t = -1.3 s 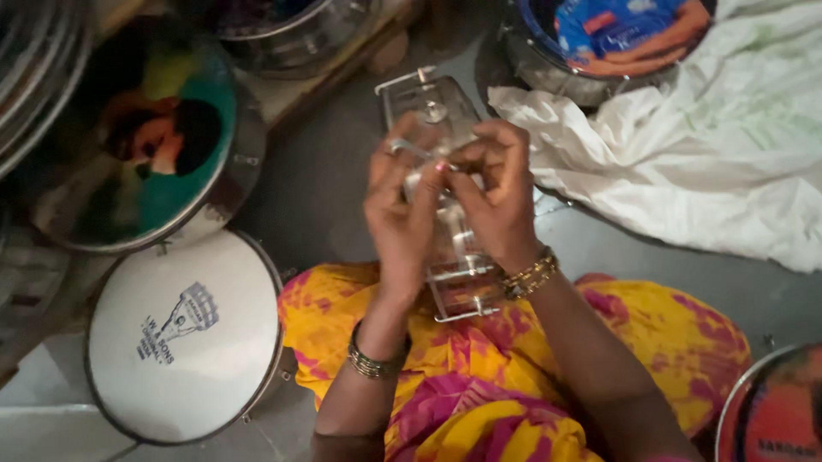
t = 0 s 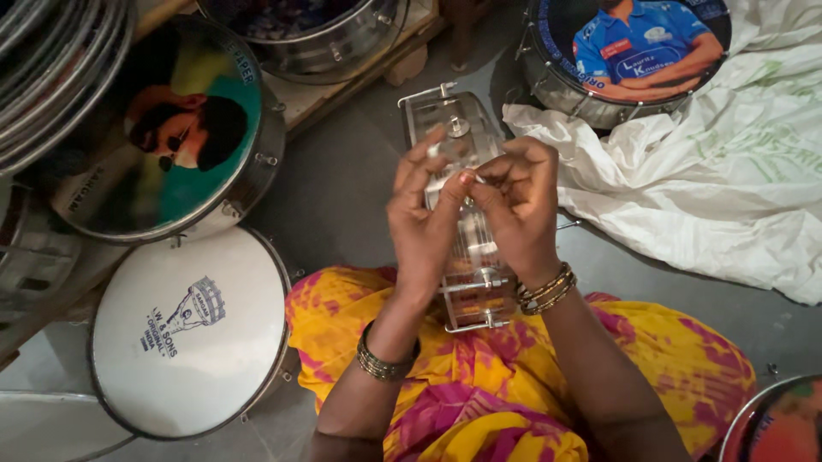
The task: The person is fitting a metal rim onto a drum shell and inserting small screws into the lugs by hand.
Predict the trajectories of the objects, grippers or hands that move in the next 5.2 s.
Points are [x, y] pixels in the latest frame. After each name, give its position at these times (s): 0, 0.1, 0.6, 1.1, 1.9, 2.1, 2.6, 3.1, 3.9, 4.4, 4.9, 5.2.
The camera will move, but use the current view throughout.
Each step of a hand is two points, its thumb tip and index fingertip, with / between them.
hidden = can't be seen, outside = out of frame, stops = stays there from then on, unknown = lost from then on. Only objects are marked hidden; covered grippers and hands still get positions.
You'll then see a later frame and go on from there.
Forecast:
metal hook tension rod: [459, 173] [459, 171] [436, 169] [438, 172] [440, 176] [445, 182] [445, 192] [447, 219] [450, 211] [452, 207] [453, 206] [444, 207]
left hand: [464, 176]/[461, 161] [466, 178]/[463, 164] [462, 176]/[456, 164] [464, 173]/[452, 169] [458, 178]/[451, 166] [436, 192]/[430, 164] [407, 218]/[407, 193] [399, 244]/[408, 220] [411, 233]/[421, 213] [419, 226]/[419, 211] [456, 237]/[408, 189] [446, 234]/[392, 193]
right hand: [473, 185]/[504, 145] [472, 184]/[503, 144] [475, 185]/[472, 173] [476, 190]/[478, 179] [480, 182]/[479, 171] [481, 181]/[483, 169] [482, 183]/[485, 157] [495, 173]/[510, 141] [491, 172]/[507, 142] [488, 174]/[507, 141] [530, 164]/[535, 159] [549, 161]/[538, 161]

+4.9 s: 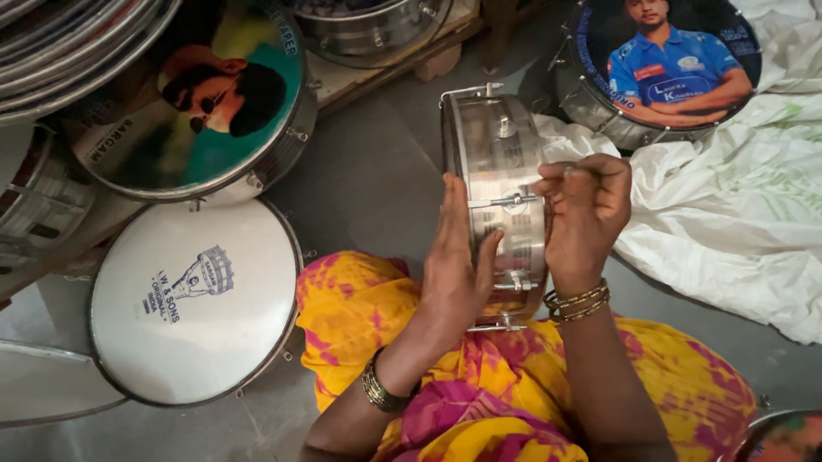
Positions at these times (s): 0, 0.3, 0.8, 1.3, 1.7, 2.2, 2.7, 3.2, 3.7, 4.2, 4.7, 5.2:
steel drum shell with rim: [495, 209] [493, 207] [501, 202] [509, 200] [512, 201] [510, 200] [505, 198] [504, 202] [508, 202] [507, 205] [511, 205] [515, 202]
metal hook tension rod: [498, 201] [483, 203] [500, 193] [510, 193] [516, 196] [513, 196] [509, 190] [514, 194] stops
small metal nut: hidden [575, 181] [569, 189] [555, 193] [561, 199] [557, 200] [546, 190] [547, 198] [552, 198] stops
left hand: [495, 233]/[455, 179] [484, 229]/[432, 183] [487, 215]/[446, 170] [499, 215]/[459, 169] [504, 220]/[464, 169] [499, 218]/[464, 167] [492, 210]/[457, 161] [495, 210]/[463, 162] [498, 215]/[465, 163] stops
right hand: [577, 170]/[583, 166] [592, 170]/[580, 169] [572, 197]/[573, 179] [558, 203]/[559, 186] [563, 204]/[560, 189] [564, 203]/[560, 190] [588, 207]/[563, 182] [613, 222]/[618, 158] [612, 231]/[568, 182] [608, 227]/[585, 172] [596, 228]/[568, 181] [603, 233]/[567, 182]

